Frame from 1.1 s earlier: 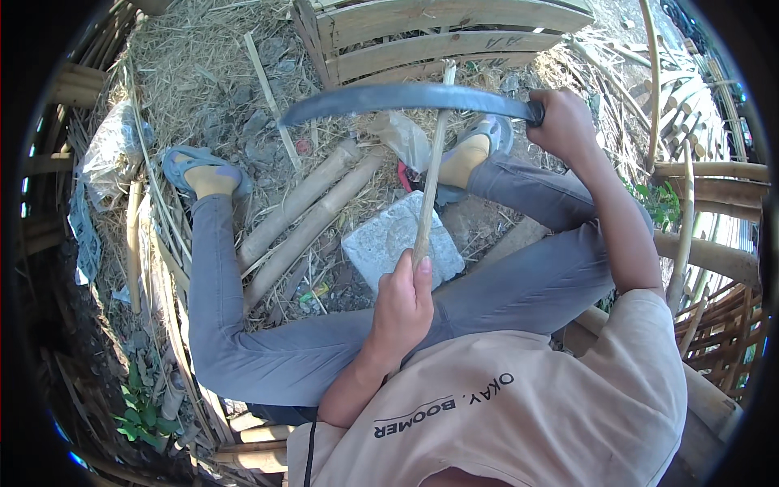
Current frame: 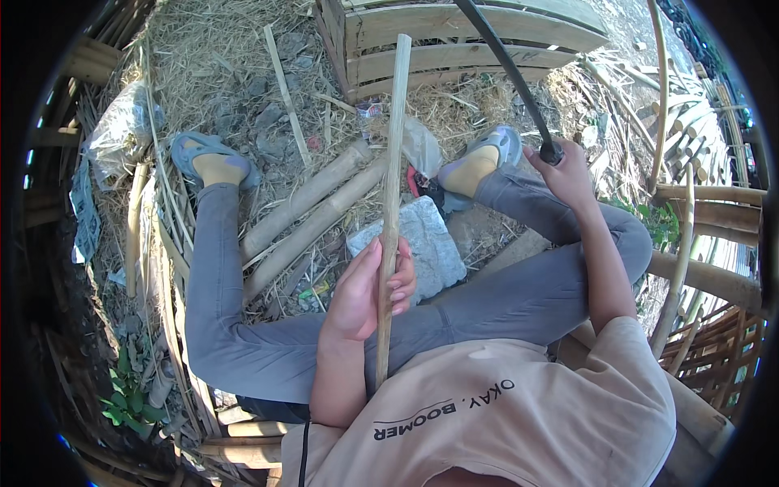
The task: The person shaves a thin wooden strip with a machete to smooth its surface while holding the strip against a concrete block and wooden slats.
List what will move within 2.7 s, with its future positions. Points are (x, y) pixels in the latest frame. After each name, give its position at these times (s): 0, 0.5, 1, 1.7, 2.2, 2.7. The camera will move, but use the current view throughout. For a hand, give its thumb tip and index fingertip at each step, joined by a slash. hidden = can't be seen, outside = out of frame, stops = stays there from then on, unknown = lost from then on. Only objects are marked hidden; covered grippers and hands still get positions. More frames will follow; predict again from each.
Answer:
machete: (502, 58) (403, 120) (397, 132) (386, 178) (386, 208) (438, 101)
thin wooden strip: (392, 207) (389, 215) (383, 216) (390, 226) (406, 226) (408, 231)
left hand: (372, 235)/(403, 252) (390, 235)/(405, 245) (370, 221)/(402, 225) (401, 220)/(401, 231) (413, 235)/(408, 232) (415, 239)/(410, 245)
right hand: (525, 151)/(542, 163) (491, 184)/(500, 180) (486, 191)/(493, 181) (475, 203)/(487, 192) (494, 207)/(490, 190) (527, 153)/(526, 142)

